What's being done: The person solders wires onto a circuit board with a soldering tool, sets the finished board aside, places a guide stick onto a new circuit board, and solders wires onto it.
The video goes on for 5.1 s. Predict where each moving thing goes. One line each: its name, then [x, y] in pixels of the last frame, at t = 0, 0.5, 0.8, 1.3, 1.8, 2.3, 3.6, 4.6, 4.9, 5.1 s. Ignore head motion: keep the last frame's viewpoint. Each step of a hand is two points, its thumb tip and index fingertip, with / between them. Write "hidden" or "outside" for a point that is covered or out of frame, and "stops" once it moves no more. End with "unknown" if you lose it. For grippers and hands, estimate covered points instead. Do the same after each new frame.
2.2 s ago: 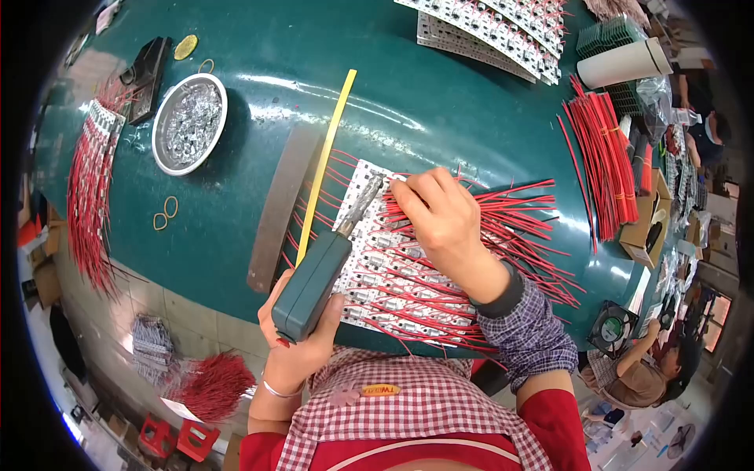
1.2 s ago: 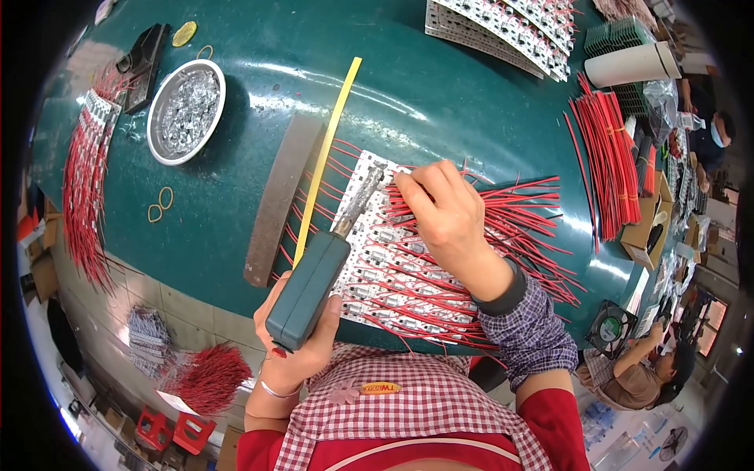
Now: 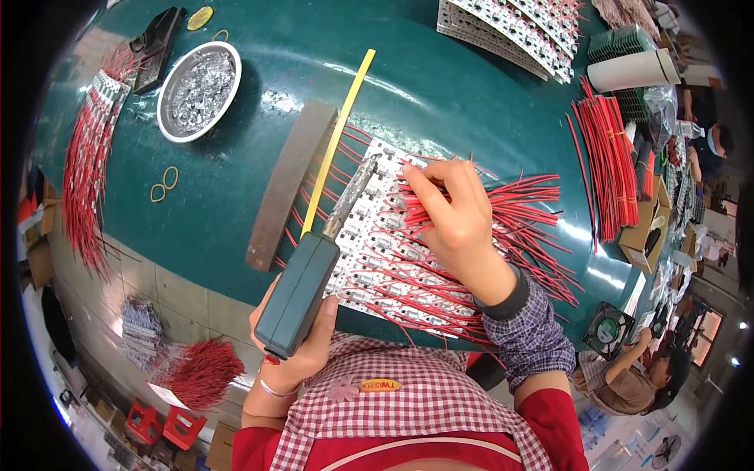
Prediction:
dark green soldering gun: [303, 280] [317, 281] [324, 274] [326, 276] [312, 283] [324, 282] [331, 279] [330, 278] [303, 292] [296, 292]
handful of red wires: [502, 198] [494, 204] [494, 204] [494, 204] [493, 205] [491, 203] [487, 202] [487, 202] [487, 203] [503, 206]
left hand: [329, 299]/[314, 275] [333, 305]/[322, 284] [333, 301]/[325, 283] [335, 300]/[326, 286] [328, 303]/[320, 286] [332, 305]/[326, 289] [335, 306]/[327, 293] [336, 305]/[330, 292] [326, 310]/[316, 293] [323, 311]/[311, 293]
right hand: [435, 204]/[410, 168] [425, 211]/[400, 180] [426, 209]/[400, 180] [423, 207]/[399, 181] [421, 205]/[397, 179] [424, 213]/[397, 180] [419, 207]/[395, 179] [408, 205]/[402, 180] [408, 204]/[402, 182] [427, 209]/[412, 177]

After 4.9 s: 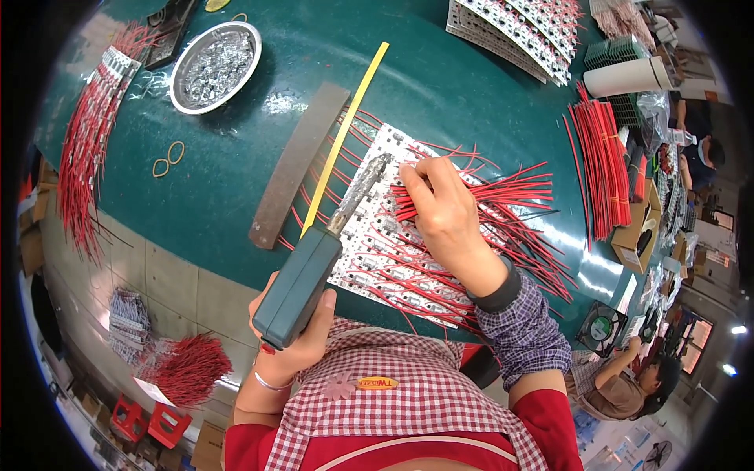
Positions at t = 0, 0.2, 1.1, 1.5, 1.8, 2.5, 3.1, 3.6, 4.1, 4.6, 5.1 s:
dark green soldering gun: [304, 274] [297, 275] [316, 278] [312, 278] [321, 276] [309, 286] [327, 282] [308, 288] [299, 286] [303, 290] [314, 291]
handful of red wires: [489, 192] [505, 193] [488, 212] [488, 211] [488, 210] [487, 209] [485, 209] [484, 209] [484, 217] [482, 221] [480, 222]
left hand: [326, 294]/[318, 276] [324, 295]/[313, 276] [327, 303]/[320, 286] [326, 301]/[319, 285] [329, 301]/[322, 285] [324, 303]/[318, 289] [333, 306]/[324, 292] [325, 307]/[318, 294] [320, 311]/[308, 288] [320, 315]/[309, 294] [323, 315]/[315, 297]
right hand: [412, 191]/[408, 169] [432, 195]/[419, 162] [422, 213]/[397, 184] [421, 210]/[401, 181] [418, 209]/[399, 183] [414, 208]/[397, 183] [408, 210]/[395, 186] [407, 209]/[394, 185] [413, 218]/[400, 176] [419, 228]/[392, 188] [397, 229]/[390, 202]

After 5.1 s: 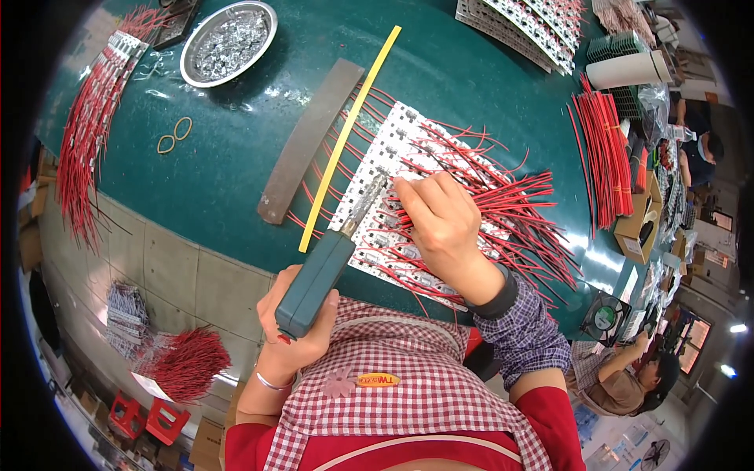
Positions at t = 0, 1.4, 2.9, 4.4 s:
dark green soldering gun: [322, 272] [324, 272] [300, 290] [293, 282]
handful of red wires: [490, 201] [485, 200] [482, 201] [494, 229]
left hand: [330, 298]/[322, 278] [331, 294]/[321, 279] [320, 307]/[314, 289] [317, 299]/[307, 280]
right hand: [408, 209]/[400, 181] [412, 206]/[401, 182] [409, 205]/[400, 182] [423, 212]/[409, 165]

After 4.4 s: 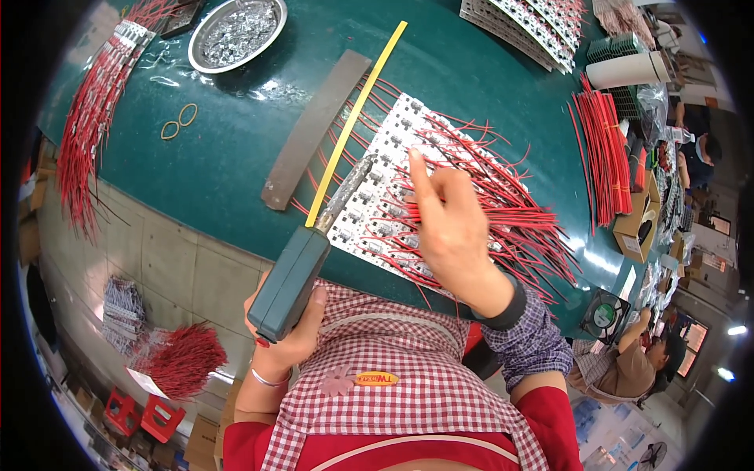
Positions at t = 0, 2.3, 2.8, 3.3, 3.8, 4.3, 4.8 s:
dark green soldering gun: [295, 272] [321, 284] [302, 295] stops
handful of red wires: [497, 219] [479, 216] [479, 217] [478, 229] [478, 231] [472, 228] [477, 235]
left hand: [318, 290]/[309, 270] [322, 309]/[315, 291] [316, 314]/[308, 296] stops
right hand: [426, 203]/[414, 155] [407, 211]/[391, 187] [409, 210]/[392, 187] [408, 212]/[392, 171] [411, 221]/[387, 192] [412, 219]/[381, 185] [407, 224]/[388, 201]

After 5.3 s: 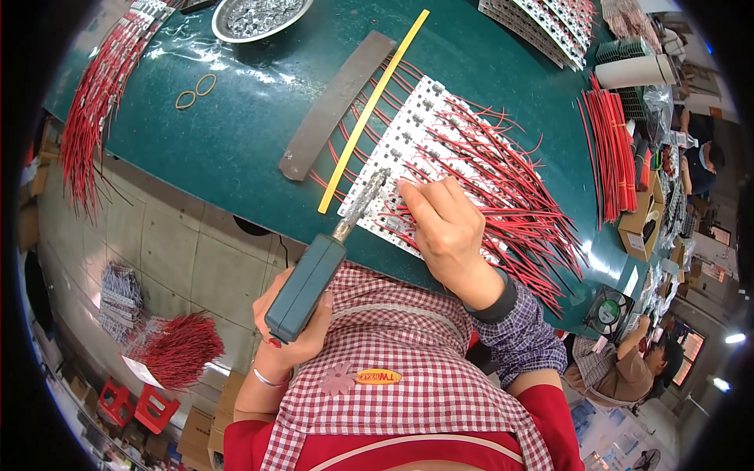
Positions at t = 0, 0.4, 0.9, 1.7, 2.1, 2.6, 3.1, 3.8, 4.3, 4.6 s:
dark green soldering gun: [312, 277] [322, 273] [313, 282] [324, 282] [295, 305] [298, 295] [316, 291] [303, 303] [319, 296] [321, 299]
handful of red wires: [494, 217] [493, 216] [492, 214] [489, 216] [489, 215] [486, 225] [481, 228] stops
left hand: [324, 301]/[317, 282] [325, 299]/[320, 279] [322, 303]/[320, 289] [321, 305]/[319, 288] [311, 314]/[304, 297] [313, 313]/[307, 295] [319, 314]/[315, 294] [314, 317]/[312, 306] [319, 315]/[317, 302] [325, 313]/[318, 298]
right hand: [425, 210]/[405, 181] [421, 206]/[403, 183] [418, 207]/[403, 183] [411, 209]/[401, 184] [412, 209]/[404, 180] [422, 222]/[394, 188] [411, 222]/[391, 200] [405, 217]/[390, 199] stops

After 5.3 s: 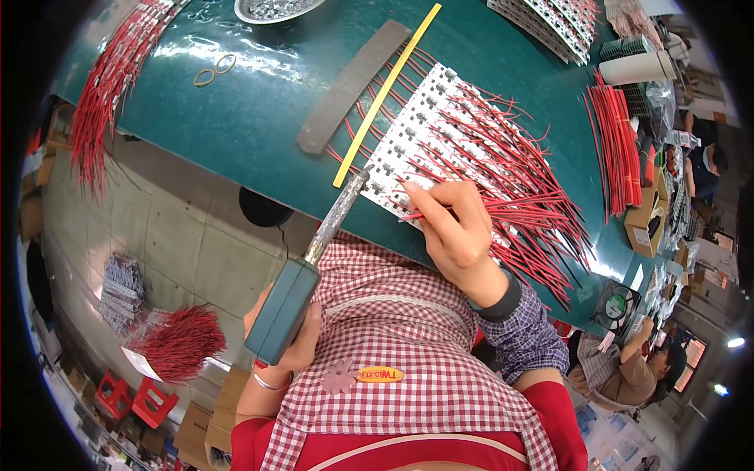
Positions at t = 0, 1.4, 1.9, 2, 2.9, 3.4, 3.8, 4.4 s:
dark green soldering gun: [289, 299] [315, 289] [314, 287] [313, 289] [312, 290] [307, 292] [313, 290] [308, 293]
handful of red wires: [498, 207] [486, 227] [483, 226] [483, 227] [479, 228] stops
left hand: [311, 308]/[303, 291] [321, 307]/[319, 293] stops
right hand: [425, 209]/[410, 186] [413, 216]/[395, 195] [408, 216]/[394, 196] [408, 216]/[394, 196] [401, 220]/[396, 195] [411, 220]/[391, 198] [407, 221]/[390, 196] [399, 223]/[392, 197]

